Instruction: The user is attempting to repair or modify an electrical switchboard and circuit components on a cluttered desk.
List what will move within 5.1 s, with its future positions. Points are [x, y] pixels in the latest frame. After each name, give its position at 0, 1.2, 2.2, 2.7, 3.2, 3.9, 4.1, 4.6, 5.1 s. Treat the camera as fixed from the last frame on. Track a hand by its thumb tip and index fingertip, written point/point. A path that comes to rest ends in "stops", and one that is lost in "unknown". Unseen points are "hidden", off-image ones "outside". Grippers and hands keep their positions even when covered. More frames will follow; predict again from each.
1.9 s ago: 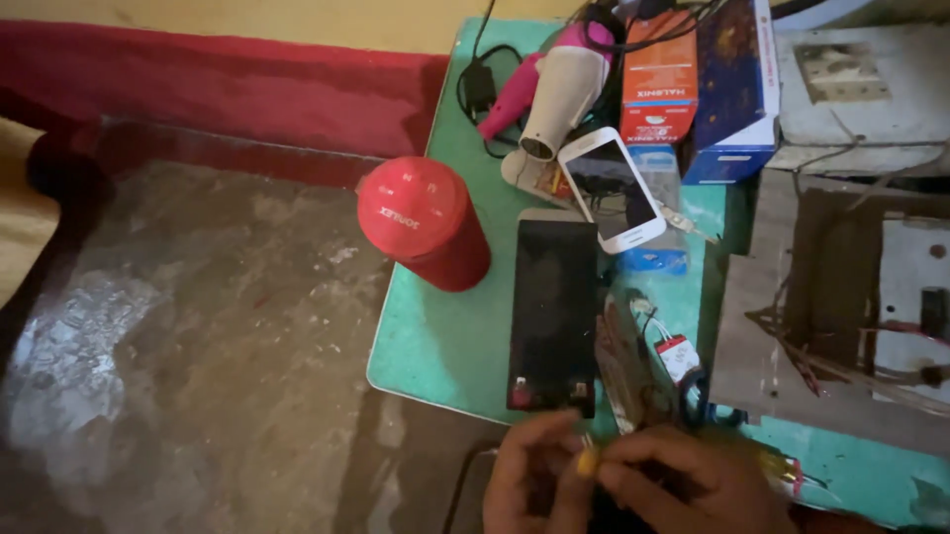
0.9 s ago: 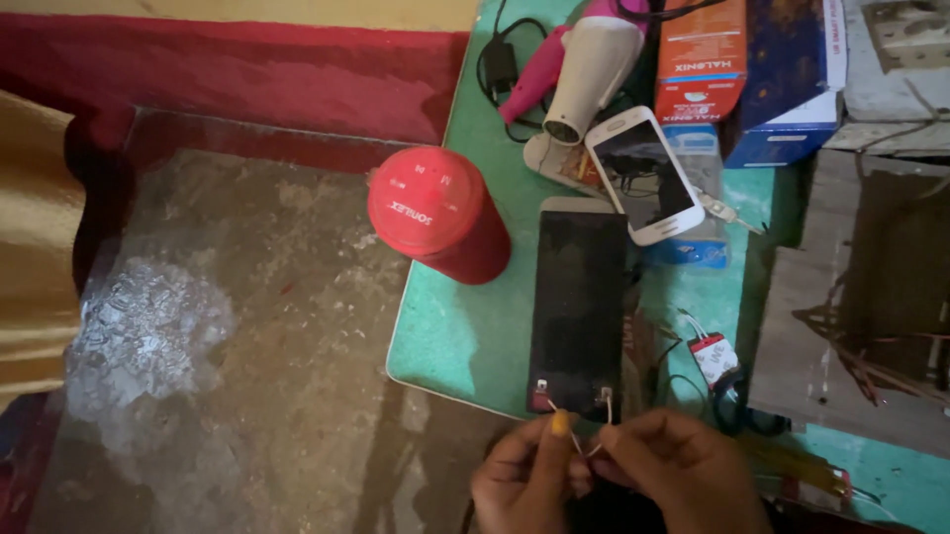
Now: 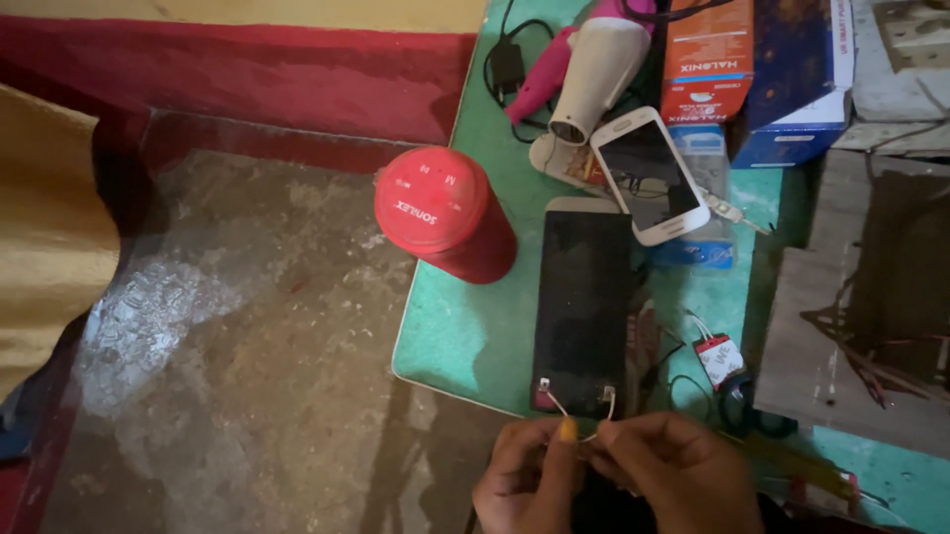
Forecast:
left hand: [566, 432]/[565, 427] [551, 421]/[568, 423] [551, 421]/[567, 444] [554, 422]/[571, 421] [552, 422]/[568, 427] [562, 423]/[582, 417] [563, 422]/[580, 415] [561, 422]/[577, 419] [556, 417]/[574, 423]

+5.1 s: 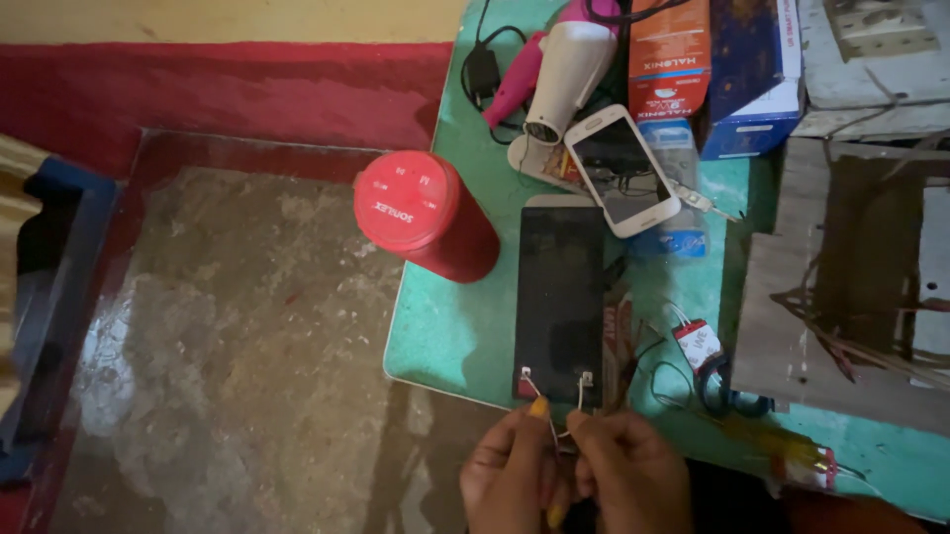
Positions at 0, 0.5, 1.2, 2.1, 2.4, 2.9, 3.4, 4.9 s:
red and white LED driver module with wires: [563, 454] [567, 451] [560, 450] [564, 451] [581, 440] [725, 386] outside [800, 276]
left hand: [536, 414]/[554, 419] [536, 414]/[551, 414] [530, 418]/[544, 411] [532, 414]/[552, 416] [554, 412]/[563, 414] [593, 470]/[503, 421] outside [668, 211]/[676, 185]
right hand: [578, 422]/[586, 443] [581, 415]/[587, 440] [581, 424]/[587, 445] [582, 423]/[589, 443] [596, 403]/[604, 431] [849, 343]/[821, 329] outside [906, 275]/[901, 270]

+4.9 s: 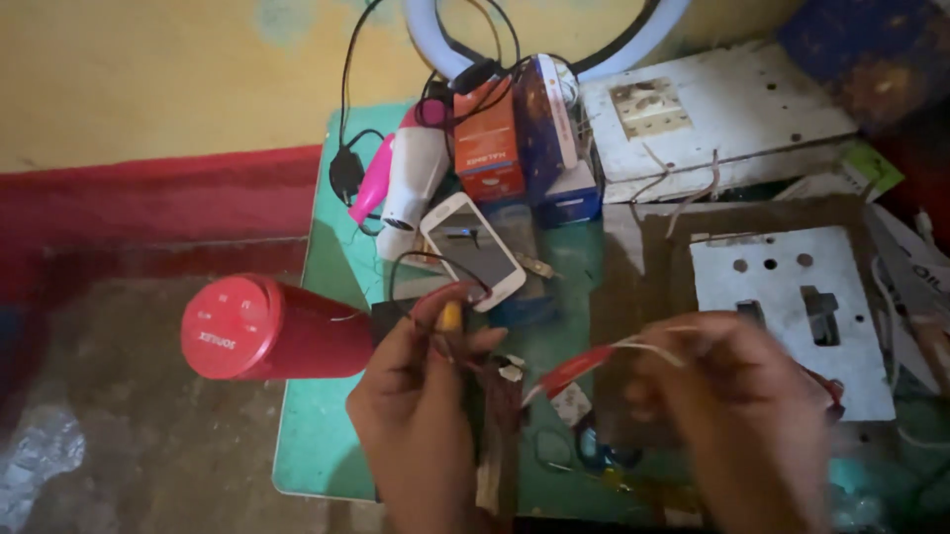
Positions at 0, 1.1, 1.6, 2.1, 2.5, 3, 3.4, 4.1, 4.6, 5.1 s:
red and white LED driver module with wires: [573, 371] [843, 378] [673, 361] [629, 382] [585, 346] [552, 325] [538, 317] [569, 370] [581, 428] [554, 470]
left hand: [449, 334]/[460, 305] [488, 409]/[506, 378] [617, 396]/[583, 314] [627, 327]/[633, 319] [551, 292]/[557, 287] [491, 285]/[494, 280] [469, 285]/[471, 277] [524, 311]/[527, 298] [533, 383]/[545, 364] [524, 395]/[518, 381]
right hand: [661, 354]/[661, 348] [917, 330]/[876, 333] [783, 332]/[784, 334] [739, 348]/[716, 333] [758, 369]/[740, 356] [584, 406]/[576, 389] [586, 391]/[599, 342] [695, 349]/[687, 315] [570, 372]/[564, 353] [563, 415]/[547, 384]

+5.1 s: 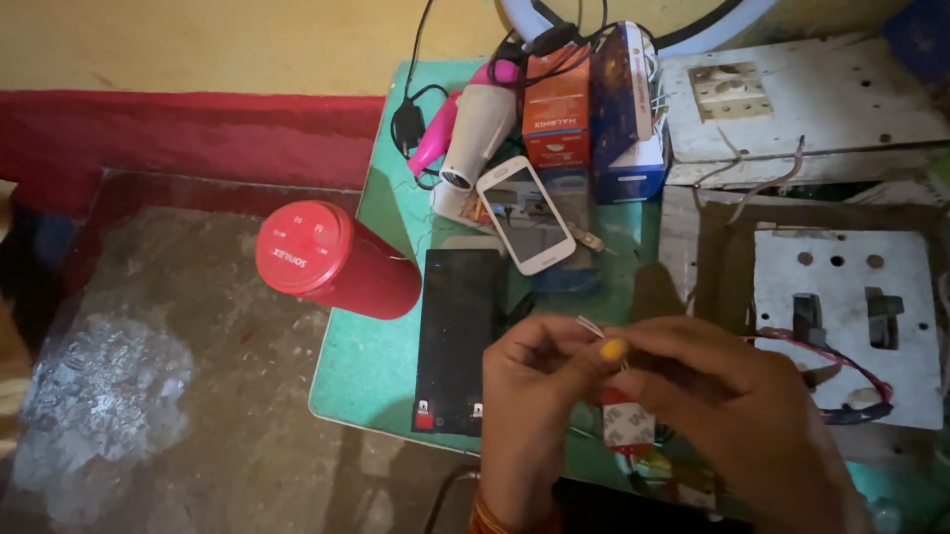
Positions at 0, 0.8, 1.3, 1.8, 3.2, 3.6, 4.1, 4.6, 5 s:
red and white LED driver module with wires: [626, 421] [609, 424] [555, 466] [529, 467] [582, 450] [581, 452] [575, 449] [585, 457] [591, 469]
left hand: [605, 347]/[599, 334] [567, 412]/[576, 400] [512, 450]/[526, 423] [490, 457]/[508, 423] [555, 419]/[550, 409] [532, 423]/[544, 422] [538, 426]/[547, 426] [562, 425]/[556, 422] [606, 460]/[581, 449]
right hand: [640, 372]/[625, 342] [587, 365]/[579, 351] [520, 413]/[516, 412] [502, 425]/[502, 404] [593, 423]/[590, 409] [587, 417]/[581, 406] [577, 425]/[576, 416] [584, 418]/[582, 414] [571, 402]/[573, 396]

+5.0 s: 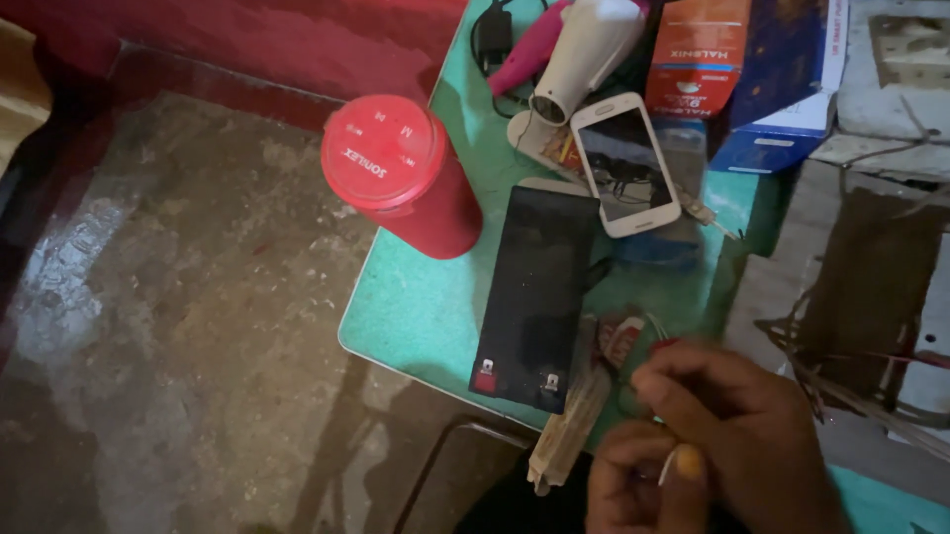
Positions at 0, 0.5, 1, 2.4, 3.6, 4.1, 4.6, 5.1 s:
red and white LED driver module with wires: [665, 463] [635, 443] [655, 439] [786, 394] [605, 470] [587, 458] [584, 457] [572, 455]
left hand: [683, 456]/[652, 439] [604, 442]/[597, 427] [618, 434]/[608, 427] [796, 350]/[805, 315] [549, 429]/[571, 439] [549, 414]/[567, 422] [546, 407]/[565, 417] [530, 413]/[546, 412]
right hand: [655, 387]/[652, 380] [626, 371]/[616, 363] [649, 352]/[646, 354] [826, 288]/[819, 288] [587, 396]/[589, 381] [587, 395]/[596, 374] [586, 407]/[593, 382] [583, 416]/[593, 390]

